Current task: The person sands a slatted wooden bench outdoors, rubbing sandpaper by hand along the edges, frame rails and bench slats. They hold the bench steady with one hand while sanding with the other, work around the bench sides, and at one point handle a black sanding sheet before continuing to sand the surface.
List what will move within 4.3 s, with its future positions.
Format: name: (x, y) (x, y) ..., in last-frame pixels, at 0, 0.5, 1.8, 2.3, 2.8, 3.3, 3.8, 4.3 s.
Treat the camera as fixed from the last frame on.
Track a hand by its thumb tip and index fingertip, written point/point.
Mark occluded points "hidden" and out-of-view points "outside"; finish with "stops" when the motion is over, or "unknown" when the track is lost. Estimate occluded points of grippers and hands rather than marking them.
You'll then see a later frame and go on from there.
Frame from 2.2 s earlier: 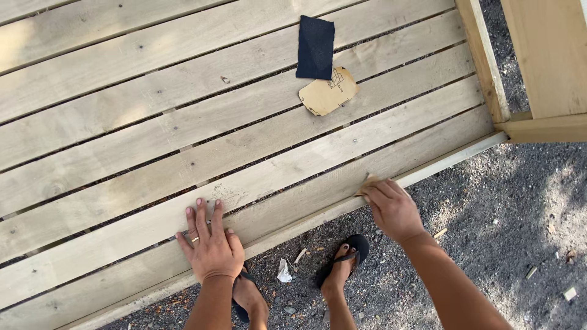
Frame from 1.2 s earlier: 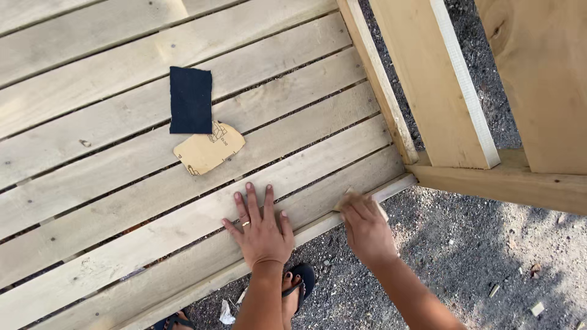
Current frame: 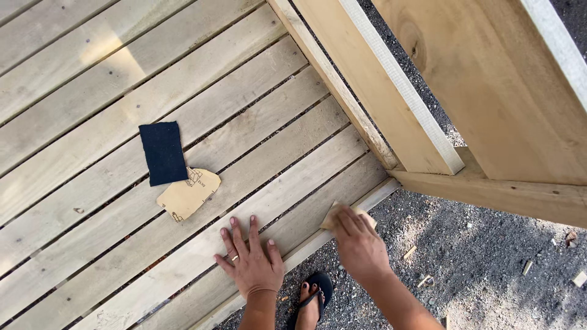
sandpaper sheet, black with tan backing: (347, 218) (375, 184) (371, 181) (293, 235) outside (181, 318) (242, 285) (307, 262)
left hand: (270, 243)/(253, 218) (267, 244)/(248, 218) (274, 232)/(255, 207) (189, 281)/(171, 260) outside/(87, 329) outside outside outside
right hand: (344, 227)/(341, 207) (362, 211)/(371, 195) (363, 198)/(372, 181) (286, 251)/(293, 233) outside outside/(181, 315) (227, 300)/(226, 278) (315, 275)/(310, 263)

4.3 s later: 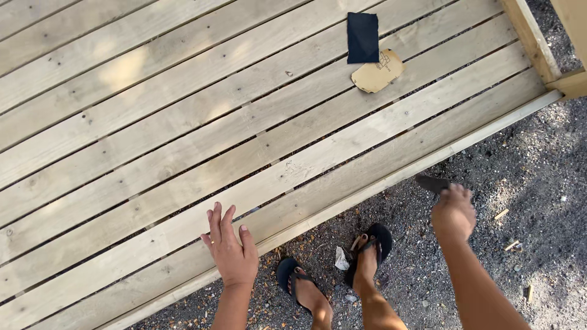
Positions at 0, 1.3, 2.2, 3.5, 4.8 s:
sandpaper sheet, black with tan backing: (435, 185) (491, 245) (530, 250) (511, 243) (451, 211)
left hand: (245, 227)/(235, 206) (481, 216)/(475, 204) (519, 202)/(518, 203) (522, 212)/(498, 209) (463, 209)/(466, 203)
right hand: (442, 197)/(437, 187) (487, 235)/(482, 228) (514, 233)/(516, 218) (494, 235)/(498, 211) (450, 246)/(454, 232)

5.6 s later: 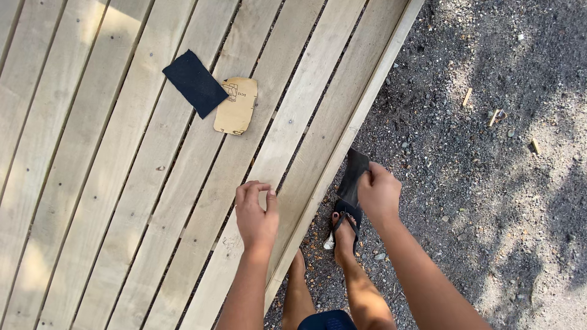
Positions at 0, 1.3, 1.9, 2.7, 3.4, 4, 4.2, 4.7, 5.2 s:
sandpaper sheet, black with tan backing: (353, 177) (349, 210) (349, 207) (337, 197) (325, 212) (308, 228) (317, 206) (339, 193) (341, 188)
left hand: (271, 191)/(270, 190) (332, 194)/(325, 191) (328, 190)/(324, 189) (281, 189)/(274, 173) (276, 190)/(268, 166) (274, 194)/(266, 169) (273, 192)/(265, 167) (274, 188)/(266, 161) (277, 184)/(269, 157)
right hand: (367, 173)/(366, 171) (356, 214)/(352, 211) (356, 210)/(350, 208) (347, 193)/(342, 191) (320, 221)/(329, 213) (308, 225)/(322, 207) (315, 214)/(328, 199) (335, 193)/(334, 200) (335, 190)/(340, 199)

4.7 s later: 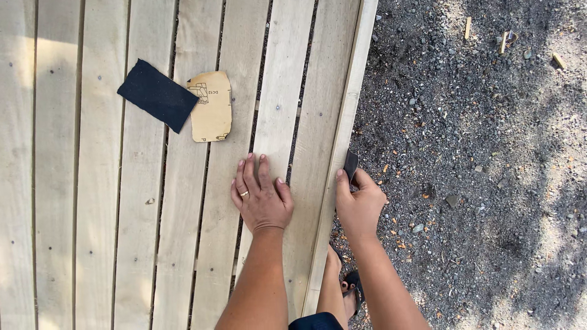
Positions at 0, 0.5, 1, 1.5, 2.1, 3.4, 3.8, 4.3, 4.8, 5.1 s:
sandpaper sheet, black with tan backing: (350, 167) (351, 161) (350, 158) (359, 175) (354, 167) (328, 202) (330, 183) (326, 197) (342, 155) (307, 278)
left hand: (279, 182)/(261, 156) (280, 177)/(263, 150) (280, 178)/(262, 150) (280, 179)/(263, 152) (280, 178)/(264, 151) (281, 179)/(264, 152) (280, 178)/(263, 147) (276, 181)/(259, 147) (269, 185)/(253, 151) (265, 187)/(249, 154)
right hand: (346, 168)/(347, 177) (345, 165)/(354, 174) (345, 163)/(353, 169) (363, 168)/(361, 167) (348, 167)/(356, 177) (325, 227)/(334, 199) (332, 217)/(340, 187) (325, 226)/(332, 201) (332, 180)/(320, 176) (309, 229)/(305, 240)

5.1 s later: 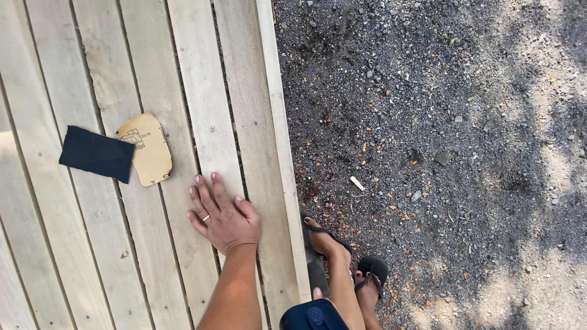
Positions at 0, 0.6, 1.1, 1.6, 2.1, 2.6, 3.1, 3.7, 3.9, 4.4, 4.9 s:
sandpaper sheet, black with tan backing: (316, 273) (315, 274) (314, 293) (294, 162) (288, 61) (279, 41) (277, 50) (294, 188) (287, 151) (288, 181) (288, 161)
left hand: (239, 199)/(212, 173) (234, 202)/(205, 175) (232, 201)/(205, 175) (237, 206)/(213, 182) (242, 209)/(218, 186) (235, 32)/(214, 1) (240, 33)/(221, 4) (239, 43)/(221, 17) (237, 43)/(219, 17) (235, 39)/(217, 13) (234, 36)/(214, 5)
right hand: (303, 225)/(304, 236) (300, 218)/(296, 231) (308, 218)/(302, 218) (295, 171)/(290, 180) (287, 79)/(276, 94) (279, 50)/(269, 64) (280, 74)/(270, 87) (341, 119)/(332, 132) (336, 121)/(327, 134) (340, 125)/(330, 137) (310, 124)/(300, 138)

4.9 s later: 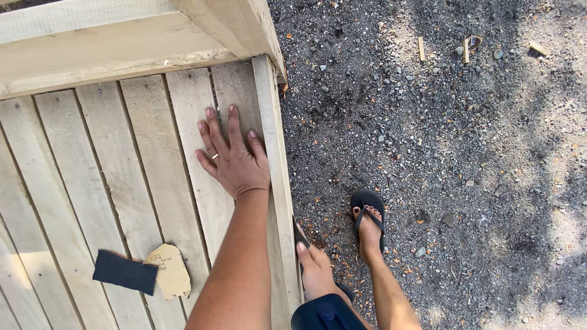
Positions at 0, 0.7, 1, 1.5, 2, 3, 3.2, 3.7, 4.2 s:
sandpaper sheet, black with tan backing: (300, 238) (279, 110) (300, 113) (278, 98) (287, 113) (290, 189) (280, 104) (280, 87) (306, 98)
left hand: (251, 133)/(232, 106) (251, 143)/(232, 116) (253, 145)/(234, 120) (253, 146)/(234, 121) (252, 147)/(233, 121) (252, 150)/(233, 126) (253, 149)/(234, 124) (256, 145)/(237, 120) (256, 141)/(239, 116)
right hand: (323, 202)/(313, 212) (281, 127)/(277, 109) (297, 118)/(292, 109) (287, 99)/(282, 81) (291, 98)/(287, 91) (288, 180)/(285, 162) (283, 118)/(279, 101) (284, 96)/(277, 88) (319, 59)/(305, 50)

